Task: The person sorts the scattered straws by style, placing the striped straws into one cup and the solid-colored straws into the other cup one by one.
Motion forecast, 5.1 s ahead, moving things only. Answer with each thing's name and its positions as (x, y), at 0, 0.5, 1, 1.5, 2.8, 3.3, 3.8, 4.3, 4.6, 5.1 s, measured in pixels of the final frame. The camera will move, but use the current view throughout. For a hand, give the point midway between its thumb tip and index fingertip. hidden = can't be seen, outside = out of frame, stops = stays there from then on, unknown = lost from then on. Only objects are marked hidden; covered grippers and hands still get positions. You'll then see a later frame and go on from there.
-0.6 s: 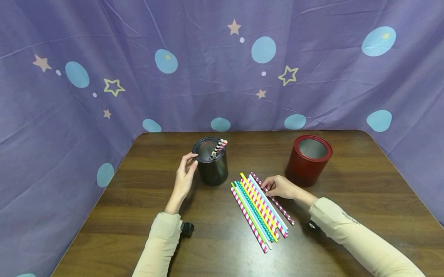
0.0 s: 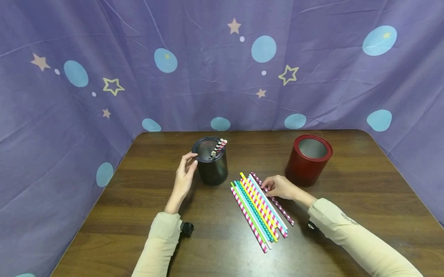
purple and white patterned straw: (271, 198) (273, 197) (272, 193) (269, 189) (260, 168) (256, 158) (251, 148) (248, 138) (245, 135) (237, 135)
right hand: (258, 192) (260, 189) (260, 185) (258, 180) (254, 162) (251, 154) (248, 145) (245, 137) (243, 134) (236, 133)

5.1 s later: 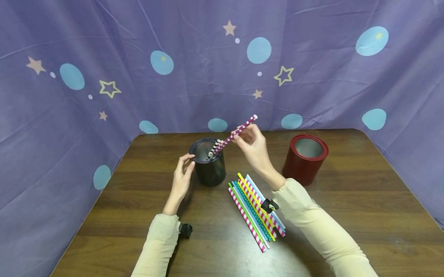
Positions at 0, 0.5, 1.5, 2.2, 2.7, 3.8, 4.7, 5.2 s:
purple and white patterned straw: (234, 135) (228, 138) (203, 157) stops
right hand: (232, 133) (226, 136) (221, 144) (227, 158) (233, 168) (245, 184) (247, 190) (247, 191)

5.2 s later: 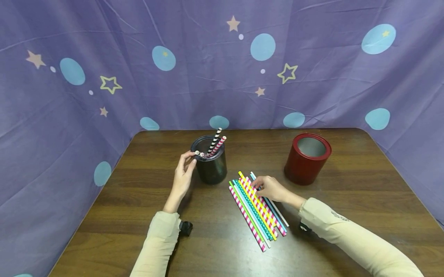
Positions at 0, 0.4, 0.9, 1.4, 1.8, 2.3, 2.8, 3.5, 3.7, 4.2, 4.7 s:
pink and white striped straw: (265, 205) (265, 204) (265, 205) (266, 203) (266, 200) (265, 196) (263, 190) (257, 176) (256, 170) (255, 154) (252, 142)
right hand: (249, 190) (249, 191) (247, 191) (248, 189) (249, 187) (248, 183) (249, 175) (251, 160) (252, 154) (254, 143) (256, 133)

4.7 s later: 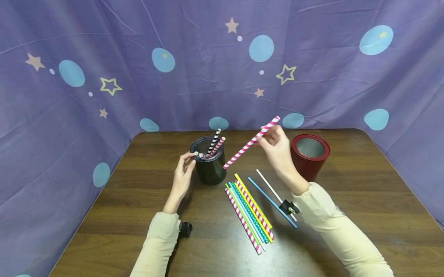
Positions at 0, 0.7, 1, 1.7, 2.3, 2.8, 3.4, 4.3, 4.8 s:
pink and white striped straw: (251, 143) (242, 136) (236, 137) (222, 147) (216, 148) stops
right hand: (255, 134) (248, 128) (240, 132) (227, 137) (231, 151) (232, 166) (236, 178) (242, 191) (243, 194)

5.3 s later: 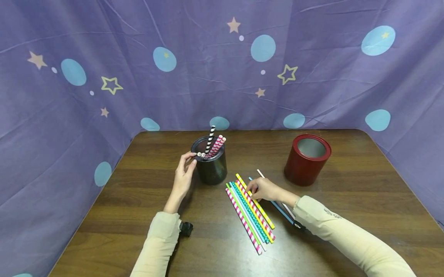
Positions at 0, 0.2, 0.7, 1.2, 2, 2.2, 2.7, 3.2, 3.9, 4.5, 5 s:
yellow and white striped straw: (255, 201) (255, 201) (257, 203) (258, 202) (257, 197) (256, 196) (255, 193) (255, 189) (253, 181) (250, 169) (247, 159)
right hand: (244, 195) (244, 196) (245, 198) (245, 197) (246, 191) (245, 189) (245, 185) (244, 181) (246, 174) (244, 164) (242, 157)

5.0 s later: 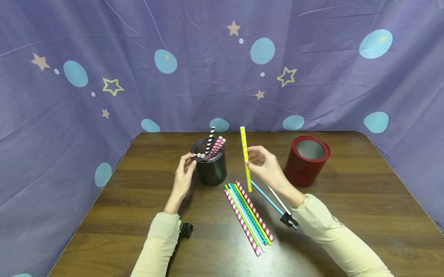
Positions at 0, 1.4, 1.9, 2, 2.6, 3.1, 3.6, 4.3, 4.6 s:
yellow and white striped straw: (246, 160) (244, 136) (236, 135) (235, 136) (227, 139) (222, 148) (219, 151) stops
right hand: (241, 157) (238, 137) (231, 136) (230, 136) (222, 140) (223, 145) (218, 148) (217, 148) (223, 154)

